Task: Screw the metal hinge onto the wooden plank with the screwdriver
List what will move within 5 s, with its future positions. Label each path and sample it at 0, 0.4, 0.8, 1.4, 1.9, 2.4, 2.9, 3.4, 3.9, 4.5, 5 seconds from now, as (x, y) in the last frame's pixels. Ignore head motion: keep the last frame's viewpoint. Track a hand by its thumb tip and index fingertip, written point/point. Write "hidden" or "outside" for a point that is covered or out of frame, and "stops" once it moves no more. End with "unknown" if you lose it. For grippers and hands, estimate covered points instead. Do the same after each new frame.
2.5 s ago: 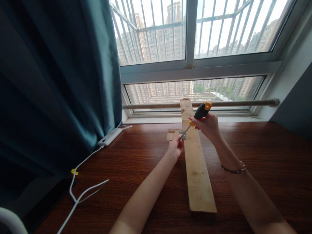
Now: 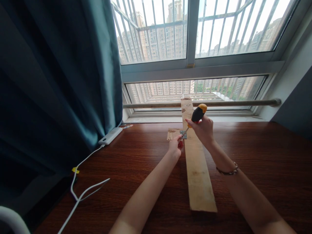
black and yellow screwdriver: (195, 118) (194, 119) (197, 118) (199, 117) (196, 117) (197, 119) (199, 118) (197, 117) (200, 116) (200, 115) (206, 111)
right hand: (187, 119)/(194, 121) (192, 124)/(191, 117) (192, 116)/(197, 120) (193, 114)/(198, 119) (192, 120)/(195, 114) (190, 117)/(196, 123) (194, 116)/(198, 121) (192, 124)/(193, 119) (194, 116)/(197, 123) (193, 116)/(197, 115) (201, 111)/(205, 112)

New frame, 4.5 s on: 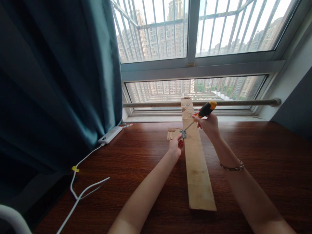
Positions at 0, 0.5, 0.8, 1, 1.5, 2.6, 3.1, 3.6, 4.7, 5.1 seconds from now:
black and yellow screwdriver: (201, 114) (206, 110) (246, 114) (262, 151) (274, 161) (280, 163) stops
long wooden plank: (195, 155) (195, 155) (195, 155) (195, 155) (195, 155) (195, 155) (195, 155) (195, 155) (195, 154) (210, 159)
small wooden piece with metal hinge: (174, 134) (174, 133) (175, 133) (174, 133) (174, 133) (174, 133) (175, 131) (189, 127) (192, 129) (203, 131)
right hand: (193, 115)/(197, 114) (201, 111)/(206, 111) (241, 111)/(240, 113) (254, 145)/(256, 141) (265, 157)/(267, 153) (159, 152)/(164, 139) (162, 152)/(168, 137) (175, 150)/(183, 134) (202, 163)/(199, 158) (217, 171)/(212, 165)

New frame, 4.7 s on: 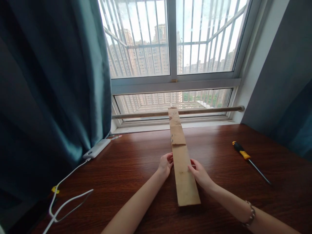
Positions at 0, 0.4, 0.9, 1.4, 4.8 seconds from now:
long wooden plank: (181, 157) (192, 158) (237, 156) (238, 153) (233, 152)
small wooden piece with metal hinge: (178, 135) (187, 135) (226, 134) (229, 133) (224, 133)
left hand: (173, 154)/(174, 152) (185, 160)/(184, 153) (227, 161)/(227, 155) (233, 154)/(230, 151) (181, 180)/(182, 166)
right hand: (188, 164)/(186, 160) (199, 168)/(195, 164) (248, 169)/(240, 162) (249, 162)/(242, 159) unknown

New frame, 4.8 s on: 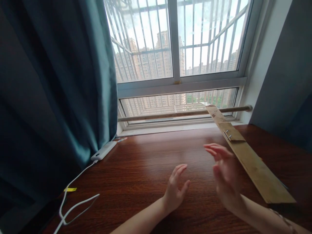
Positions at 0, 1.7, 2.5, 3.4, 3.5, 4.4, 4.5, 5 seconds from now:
left hand: (188, 182)/(188, 167) (203, 218)/(207, 200) (204, 213)/(203, 203) (200, 212)/(197, 207) (199, 210)/(196, 205) (199, 214)/(203, 207) (200, 212)/(203, 204) (200, 211)/(204, 201)

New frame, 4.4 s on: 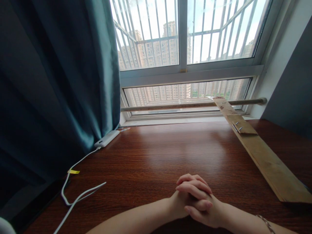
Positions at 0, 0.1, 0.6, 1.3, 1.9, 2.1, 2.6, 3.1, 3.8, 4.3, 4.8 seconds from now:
left hand: (201, 206)/(205, 200) (202, 205)/(206, 197) (203, 204)/(207, 194) (203, 203)/(206, 194) (206, 204)/(206, 195) (205, 206)/(208, 200) (206, 205)/(208, 194) (205, 206)/(207, 193) (205, 205)/(206, 195) (203, 203)/(205, 193) (205, 208)/(204, 204)

